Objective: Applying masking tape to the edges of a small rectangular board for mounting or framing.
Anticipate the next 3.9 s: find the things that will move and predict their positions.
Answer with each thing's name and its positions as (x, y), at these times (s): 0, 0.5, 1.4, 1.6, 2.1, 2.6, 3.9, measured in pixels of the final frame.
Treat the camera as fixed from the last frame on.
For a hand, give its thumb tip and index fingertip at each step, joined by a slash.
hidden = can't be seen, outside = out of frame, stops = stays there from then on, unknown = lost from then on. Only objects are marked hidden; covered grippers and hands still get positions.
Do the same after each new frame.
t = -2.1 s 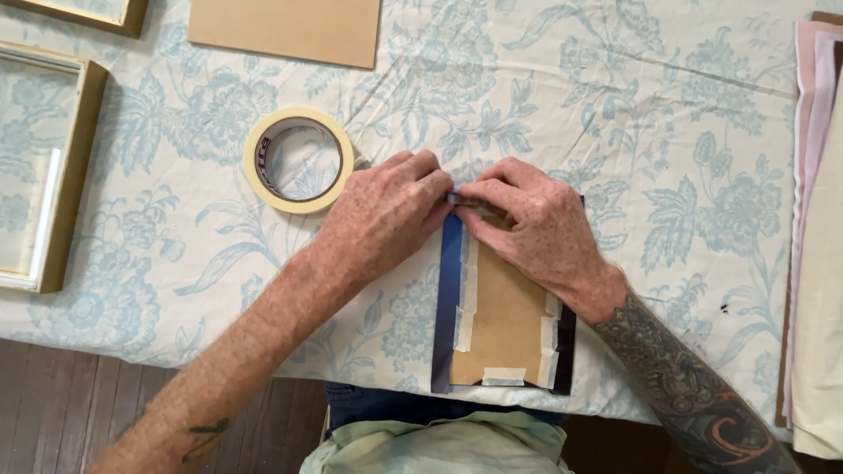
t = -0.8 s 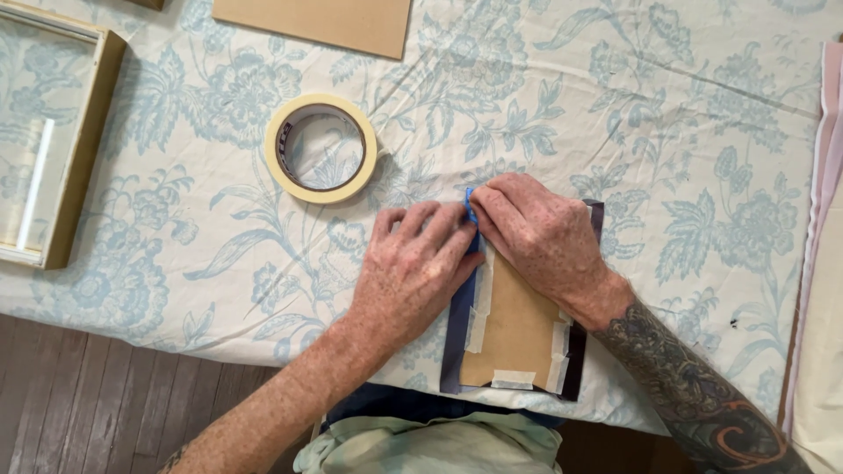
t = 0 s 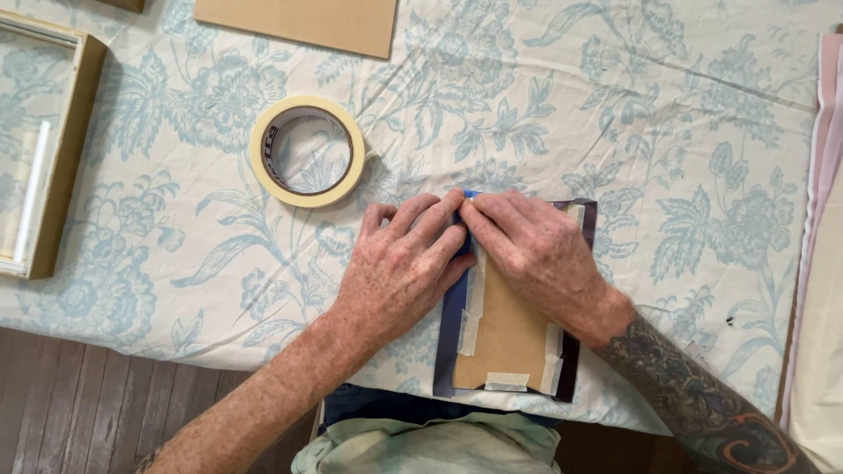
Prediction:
small board wrapped in blue-purple fabric: (516, 298) (515, 298) (511, 299) (510, 300) (510, 294) (509, 292) (591, 290)
left hand: (472, 250)/(456, 233) (470, 247)/(461, 230) (473, 243)/(477, 199) (474, 245)/(479, 203) (462, 257)/(477, 208) (470, 246)/(495, 207) (505, 374)/(518, 351)
right hand: (477, 221)/(463, 209) (478, 240)/(470, 219) (488, 256)/(491, 219) (485, 245)/(490, 203) (583, 298)/(602, 256) (550, 331)/(596, 267) (716, 346)/(725, 376)

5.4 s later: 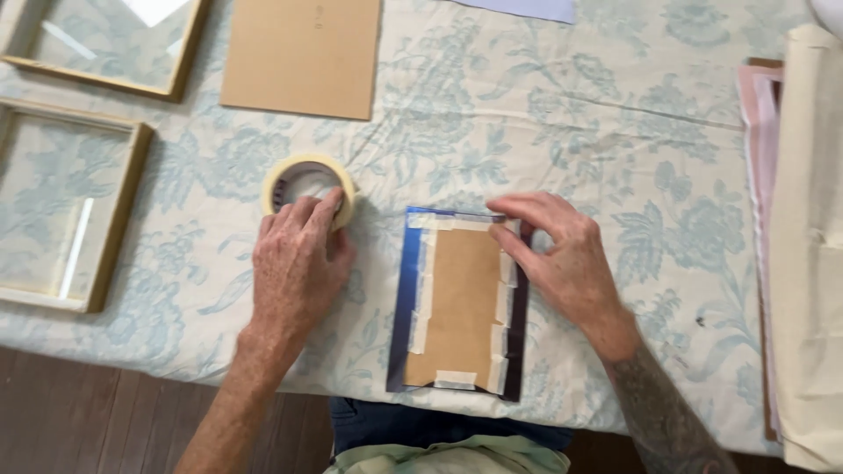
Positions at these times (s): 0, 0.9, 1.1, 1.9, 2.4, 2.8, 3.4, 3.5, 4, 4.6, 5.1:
roll of masking tape: (308, 195) (364, 229) (373, 229) (312, 175) (311, 193) stops
short strip of masking tape: hidden (414, 206) (412, 214) (483, 216) (526, 217) (519, 211) (511, 207) (515, 203) (511, 206) stops
left hand: (338, 239)/(339, 193) (393, 223)/(395, 219) (399, 222)/(399, 221) (351, 173)/(357, 164) (479, 236)/(505, 205) (508, 220)/(509, 213) (493, 205)/(504, 200) (499, 204)/(510, 199) (495, 211)/(508, 201) stops
right hand: (491, 231)/(486, 207) (410, 226)/(418, 197) (399, 228)/(418, 156) (432, 248)/(427, 240) (534, 203)/(536, 198) (535, 221)/(528, 181) (521, 209)/(522, 193) (521, 203)/(521, 188) (520, 202)/(515, 192) stops

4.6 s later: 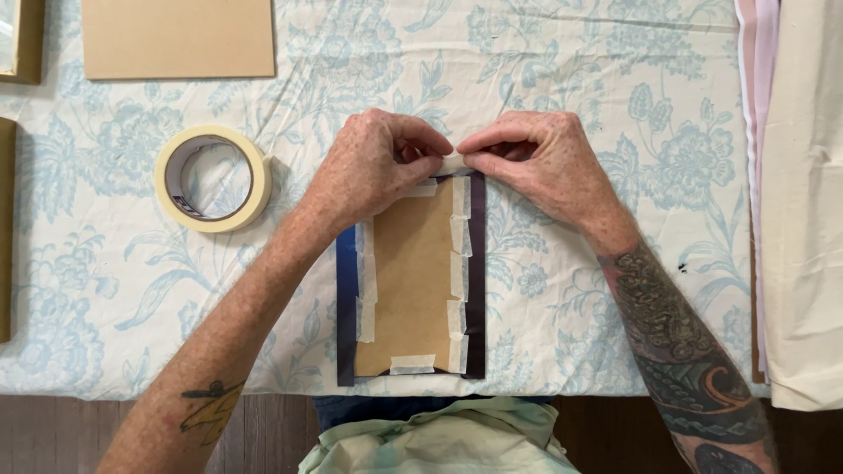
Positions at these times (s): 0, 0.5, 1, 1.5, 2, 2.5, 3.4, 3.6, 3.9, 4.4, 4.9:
short strip of masking tape: (453, 163) (451, 165) (451, 166) (450, 162) (455, 169) (454, 164) (453, 173) (453, 175) (448, 176) (445, 183) (442, 188)
left hand: (436, 166)/(451, 154) (435, 167)/(449, 158) (433, 171)/(448, 160) (431, 179)/(446, 161) (440, 180)/(448, 164) (437, 180)/(445, 155) (439, 182)/(438, 160) (443, 198)/(447, 156) (442, 199)/(447, 151) (444, 194)/(441, 179) (441, 199)/(437, 186)
right hand: (463, 160)/(455, 147) (461, 165)/(452, 150) (463, 164)/(455, 152) (461, 169)/(451, 150) (462, 171)/(455, 153) (461, 178)/(450, 157) (456, 177)/(452, 171) (454, 180)/(453, 174) (452, 178)/(456, 175) (452, 178)/(459, 181) (451, 178)/(456, 185)

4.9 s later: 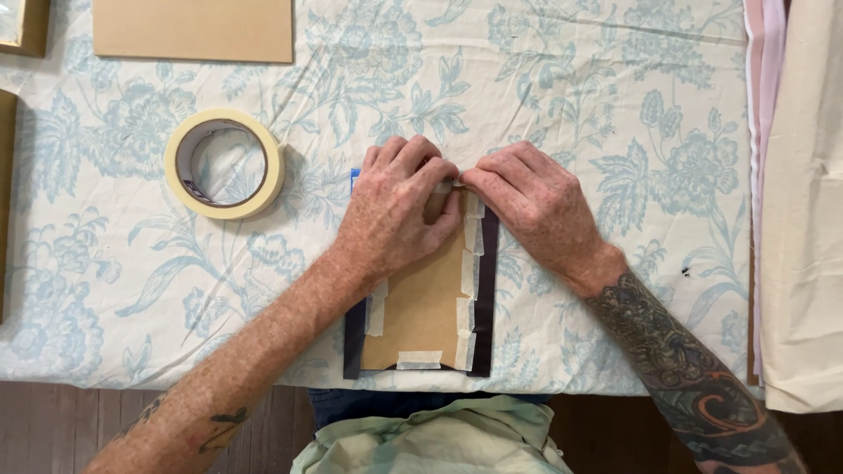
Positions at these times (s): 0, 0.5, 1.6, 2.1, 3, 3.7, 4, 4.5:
left hand: (455, 194)/(453, 181) (450, 207)/(453, 185) (465, 213)/(452, 183) (466, 215)/(452, 184) (462, 222)/(450, 186) (464, 225)/(458, 196) (469, 232)/(459, 192) (463, 239)/(459, 190)
right hand: (469, 173)/(473, 180) (467, 173)/(469, 182) (468, 182)/(470, 187) (467, 190)/(469, 192) (476, 196)/(475, 195) (478, 194)/(476, 194) (478, 197)/(474, 194) (486, 192)/(482, 188)

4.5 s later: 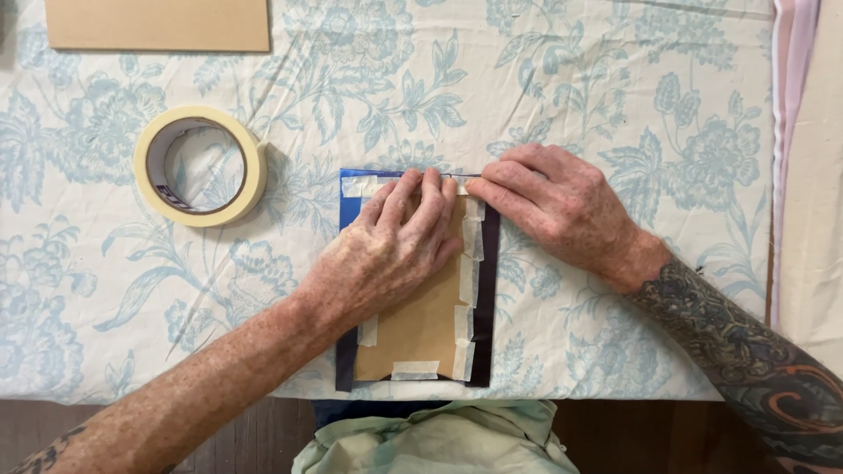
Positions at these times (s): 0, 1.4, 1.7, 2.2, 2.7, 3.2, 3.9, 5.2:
small board wrapped in blue-purple fabric: (418, 279) (419, 278) (420, 278) (418, 278) (415, 280) (410, 282) (405, 285) (469, 286)
left hand: (457, 238)/(452, 186) (460, 230)/(460, 174) (465, 232)/(463, 178) (459, 228)/(464, 183) (453, 234)/(455, 186) (455, 236)/(448, 182) (372, 260)/(355, 206) (335, 309)/(335, 352)
right hand: (480, 190)/(476, 184) (491, 192)/(479, 181) (492, 205)/(483, 189) (510, 202)/(491, 183) (493, 200)/(478, 169) (472, 187)/(449, 172) (505, 229)/(512, 172) (576, 284)/(583, 311)

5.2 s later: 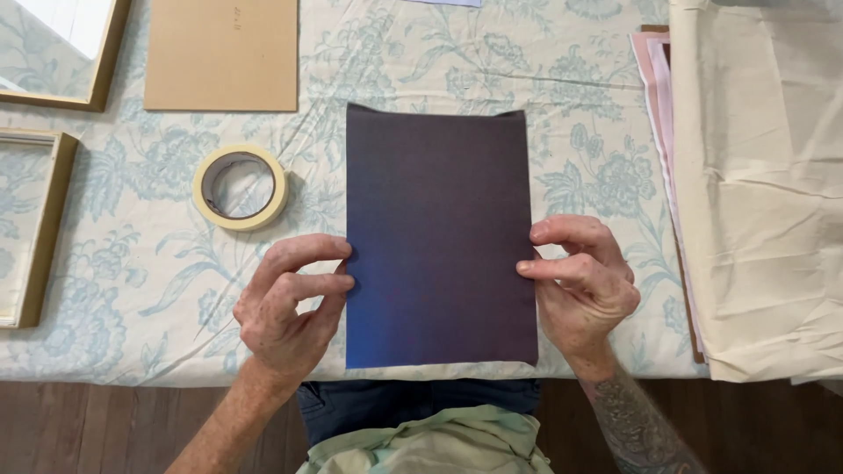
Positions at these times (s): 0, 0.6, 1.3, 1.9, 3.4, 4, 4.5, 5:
small board wrapped in blue-purple fabric: (440, 238) (440, 234) (402, 264) stops
roll of masking tape: (240, 187) (240, 187) (240, 187) (241, 186) (276, 212) (231, 208) (234, 215) (234, 215)
short strip of masking tape: hidden hidden hidden hidden (304, 194) (394, 258) (492, 271) (480, 229)
left hand: (350, 259)/(350, 283) (350, 256)/(345, 278) (344, 254)/(331, 223) (276, 222)/(268, 184) (300, 195)/(304, 195) (285, 219)/(262, 156) (636, 304)/(669, 255) (615, 353)/(606, 368)
right hand: (516, 246)/(522, 263) (517, 246)/(521, 266) (465, 260)/(476, 217) (301, 196)/(285, 143) (304, 194)/(298, 185) (391, 263)/(394, 252) (488, 276)/(496, 270) (513, 242)/(513, 225)

